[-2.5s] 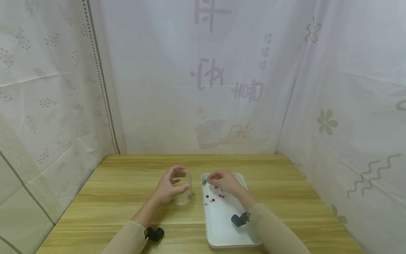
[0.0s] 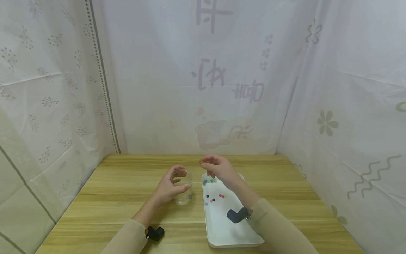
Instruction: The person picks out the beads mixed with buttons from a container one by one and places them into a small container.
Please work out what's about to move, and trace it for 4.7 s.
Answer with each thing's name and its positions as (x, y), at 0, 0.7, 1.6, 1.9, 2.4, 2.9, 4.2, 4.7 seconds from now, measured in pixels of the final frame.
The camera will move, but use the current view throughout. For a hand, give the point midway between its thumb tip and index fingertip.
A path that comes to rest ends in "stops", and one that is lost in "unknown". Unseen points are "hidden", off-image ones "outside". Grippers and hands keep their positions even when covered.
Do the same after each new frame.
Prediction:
orange bead: (200, 162) (193, 159) (182, 166) (182, 166) hidden hidden (189, 199) (189, 199)
right hand: (208, 164) (200, 162) (190, 166) (189, 166) (191, 166) (199, 162) (222, 168) (219, 176)

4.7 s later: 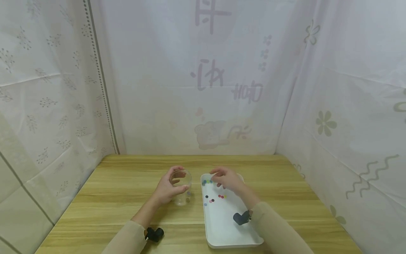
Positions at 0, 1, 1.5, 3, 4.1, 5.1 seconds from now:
gray bead: (205, 181) hidden hidden (204, 183) (212, 173) (212, 165)
right hand: (218, 177) (211, 186) (211, 188) (211, 187) (218, 175) (219, 167)

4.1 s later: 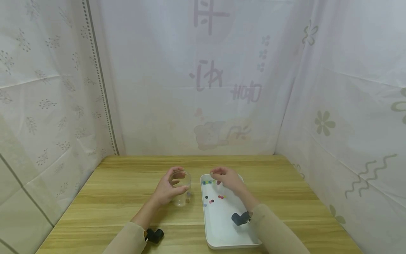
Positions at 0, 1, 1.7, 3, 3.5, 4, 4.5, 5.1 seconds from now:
gray bead: (211, 173) (211, 166) (205, 161) (188, 163) (183, 167) (182, 169) (180, 184) (177, 204)
right hand: (218, 175) (218, 167) (212, 163) (194, 166) (190, 169) (189, 171) (191, 166) (205, 165)

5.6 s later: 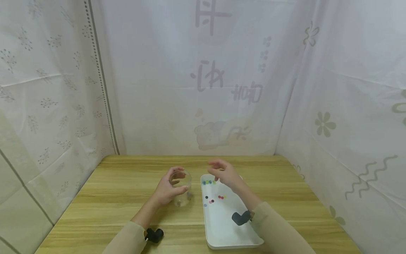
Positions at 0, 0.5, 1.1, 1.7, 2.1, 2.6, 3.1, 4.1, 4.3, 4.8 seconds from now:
right hand: (215, 168) (219, 171) (220, 178) (213, 184) (212, 184) (212, 187) (212, 189) (212, 187) (213, 187) (214, 182)

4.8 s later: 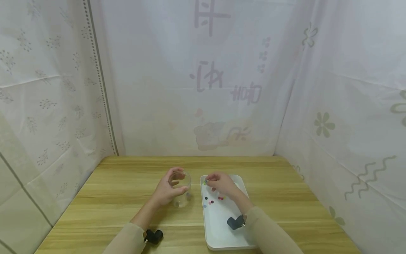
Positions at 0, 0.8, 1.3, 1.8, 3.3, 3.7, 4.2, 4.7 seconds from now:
blue bead: (206, 181) (210, 173) (210, 169) (207, 165) (191, 162) (187, 165) (183, 170) hidden
right hand: (214, 183) (217, 174) (217, 171) (214, 166) (197, 164) (193, 167) (190, 172) (194, 168)

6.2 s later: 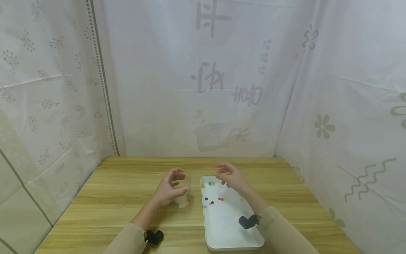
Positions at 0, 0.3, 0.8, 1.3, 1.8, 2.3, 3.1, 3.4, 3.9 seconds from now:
right hand: (223, 171) (224, 175) (219, 184) (212, 187) (211, 188) (211, 191) (211, 192) (211, 191) (211, 189)

